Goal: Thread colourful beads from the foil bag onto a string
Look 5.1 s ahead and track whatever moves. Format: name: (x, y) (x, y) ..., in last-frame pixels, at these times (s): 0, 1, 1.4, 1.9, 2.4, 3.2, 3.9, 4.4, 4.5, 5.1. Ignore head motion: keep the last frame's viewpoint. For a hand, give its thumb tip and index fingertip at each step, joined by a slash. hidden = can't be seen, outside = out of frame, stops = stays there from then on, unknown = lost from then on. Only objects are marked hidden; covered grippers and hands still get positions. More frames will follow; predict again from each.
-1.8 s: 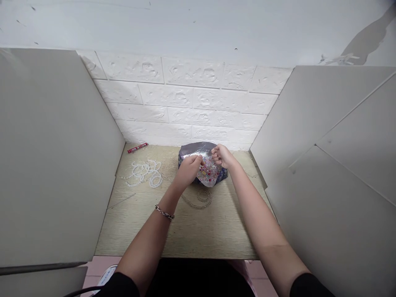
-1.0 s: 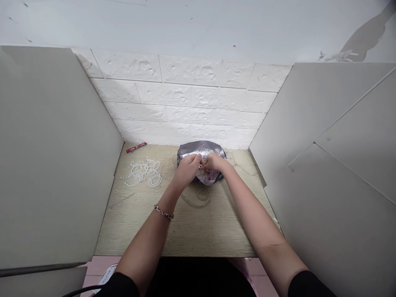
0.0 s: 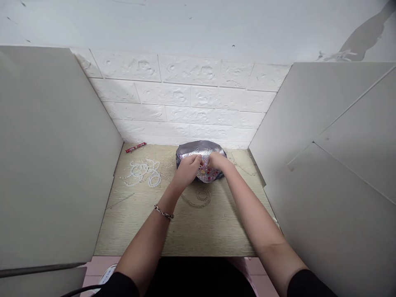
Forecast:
thin string with small beads: (197, 196) (197, 196) (198, 197) (198, 203) (198, 204) (197, 204) stops
left hand: (201, 156)/(202, 167) (203, 160)/(204, 171) (217, 178)/(216, 188) (222, 200)/(222, 210) (220, 200)/(221, 207) (222, 195)/(219, 206) (223, 199)/(220, 210) (222, 204)/(218, 217) stops

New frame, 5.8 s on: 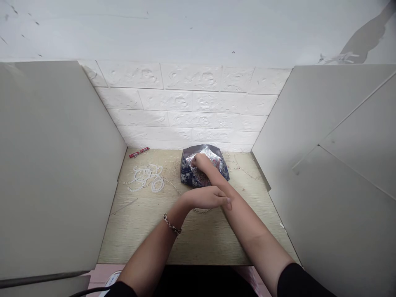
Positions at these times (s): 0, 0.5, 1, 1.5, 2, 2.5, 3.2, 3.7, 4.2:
thin string with small beads: (201, 210) (201, 203) stops
pinch of small colourful beads: hidden (210, 158) (206, 167) (207, 166) (208, 163) stops
left hand: (233, 202)/(233, 213) (214, 165)/(219, 170) (201, 159)/(206, 165) (201, 162)/(202, 170) (207, 163)/(204, 169) (209, 163)/(209, 171) (207, 165)/(205, 172) (206, 166)/(202, 172) (205, 164)/(201, 171)
right hand: (194, 164)/(196, 165) (207, 151)/(209, 159) (210, 161)/(210, 163) stops

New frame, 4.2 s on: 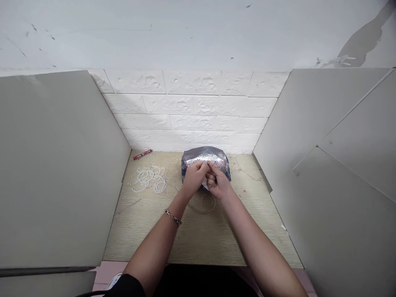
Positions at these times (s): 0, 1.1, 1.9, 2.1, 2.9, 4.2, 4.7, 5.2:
right hand: (209, 163)/(210, 165) (209, 164)/(210, 166) (208, 165)/(209, 167) (208, 165)/(207, 166) (212, 162)/(210, 165) (215, 163)/(218, 170) stops

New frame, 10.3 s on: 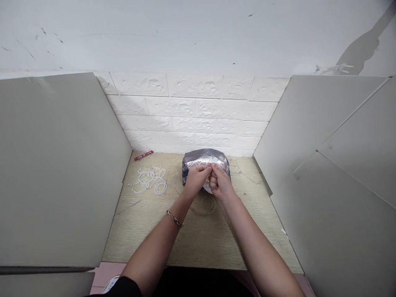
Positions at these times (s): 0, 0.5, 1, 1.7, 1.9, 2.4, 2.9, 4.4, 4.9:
right hand: (212, 164)/(210, 165) (214, 164)/(214, 169) (214, 164)/(213, 168) (214, 170)/(215, 167) (217, 166)/(220, 173) (219, 163)/(216, 166) (219, 162)/(213, 165) stops

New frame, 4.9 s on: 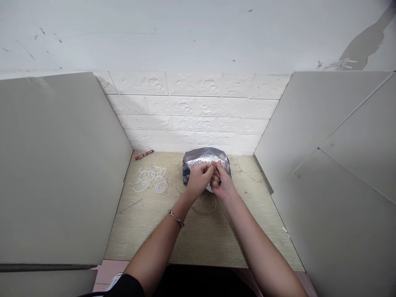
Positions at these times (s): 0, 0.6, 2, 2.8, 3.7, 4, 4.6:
left hand: (214, 168)/(216, 174) (214, 168)/(216, 175) (213, 165)/(206, 175) (211, 163)/(217, 172) (213, 165)/(212, 171) (214, 166)/(214, 173) (215, 167)/(216, 171)

